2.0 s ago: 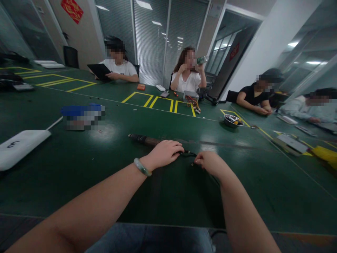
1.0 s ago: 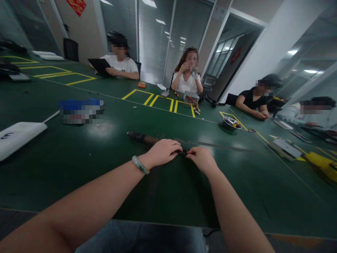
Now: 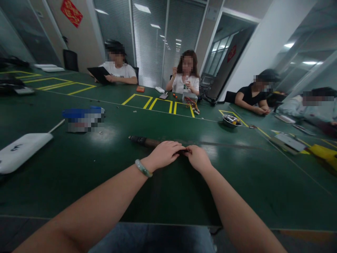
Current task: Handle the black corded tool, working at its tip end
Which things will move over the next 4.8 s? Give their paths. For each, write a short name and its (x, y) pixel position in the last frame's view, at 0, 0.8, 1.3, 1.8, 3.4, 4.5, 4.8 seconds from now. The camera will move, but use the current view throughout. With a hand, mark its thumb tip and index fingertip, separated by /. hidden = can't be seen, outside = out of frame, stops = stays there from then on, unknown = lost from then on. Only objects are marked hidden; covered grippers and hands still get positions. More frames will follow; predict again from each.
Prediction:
black corded electric screwdriver: (158, 145) (219, 155) (257, 161) (247, 153) (251, 156) (158, 142) (159, 143)
left hand: (179, 155)/(186, 149) (177, 157)/(181, 145) (178, 159)/(181, 147) unknown

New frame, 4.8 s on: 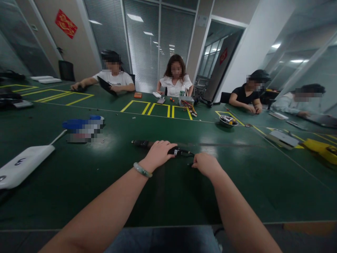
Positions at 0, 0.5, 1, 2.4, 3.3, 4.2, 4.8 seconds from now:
black corded electric screwdriver: (160, 148) (148, 155) (149, 154) (145, 154) stops
left hand: (175, 155)/(177, 145) (169, 159)/(172, 148) (173, 156)/(175, 153) (175, 158)/(175, 157) stops
right hand: (195, 167)/(196, 166) (185, 157)/(185, 157) (182, 157)/(182, 157) (178, 161)/(176, 156) (179, 160)/(177, 158) stops

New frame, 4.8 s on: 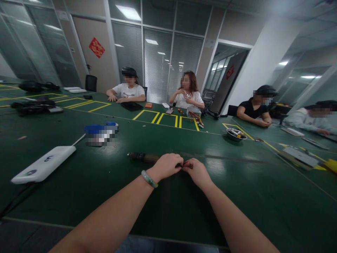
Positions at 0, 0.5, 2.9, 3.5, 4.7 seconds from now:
black corded electric screwdriver: (156, 160) (155, 159) (267, 175) stops
right hand: (184, 167)/(184, 168) (184, 166)/(184, 167) (164, 171)/(161, 160) (165, 172)/(162, 162) (165, 173)/(163, 163)

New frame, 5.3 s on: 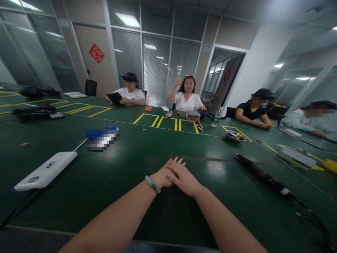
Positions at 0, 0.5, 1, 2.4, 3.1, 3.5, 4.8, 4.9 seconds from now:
black corded electric screwdriver: (264, 176) (264, 176) hidden (264, 177) (261, 173) (233, 167) (168, 159) (169, 159)
right hand: (168, 177)/(166, 165) (242, 165)/(251, 162) unknown

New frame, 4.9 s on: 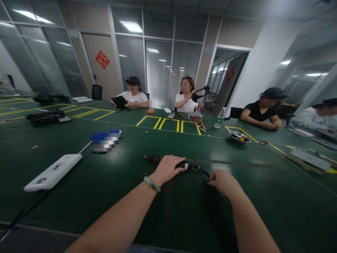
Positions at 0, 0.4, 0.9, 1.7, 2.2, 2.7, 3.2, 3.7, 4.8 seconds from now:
left hand: (185, 169)/(186, 158) (182, 169)/(184, 161) (185, 171)/(187, 161) (188, 170)/(191, 168) (188, 171)/(191, 167) (187, 171)/(191, 168) (188, 171)/(193, 165) (187, 170)/(192, 168) (187, 171)/(191, 168)
right hand: (212, 182)/(211, 181) (206, 169)/(206, 170) (198, 172)/(198, 173) (195, 172)/(195, 173) stops

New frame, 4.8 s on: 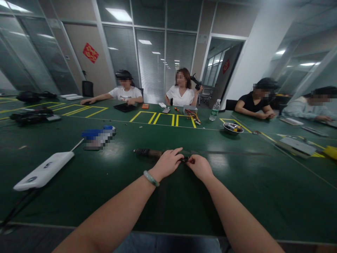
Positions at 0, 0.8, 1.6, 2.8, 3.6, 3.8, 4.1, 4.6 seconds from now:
right hand: (188, 163)/(189, 164) (188, 163)/(189, 164) (189, 162)/(189, 162) (189, 161)/(190, 162) (188, 160)/(189, 161) (188, 160)/(188, 158) (186, 159)/(184, 156) (185, 159)/(184, 159)

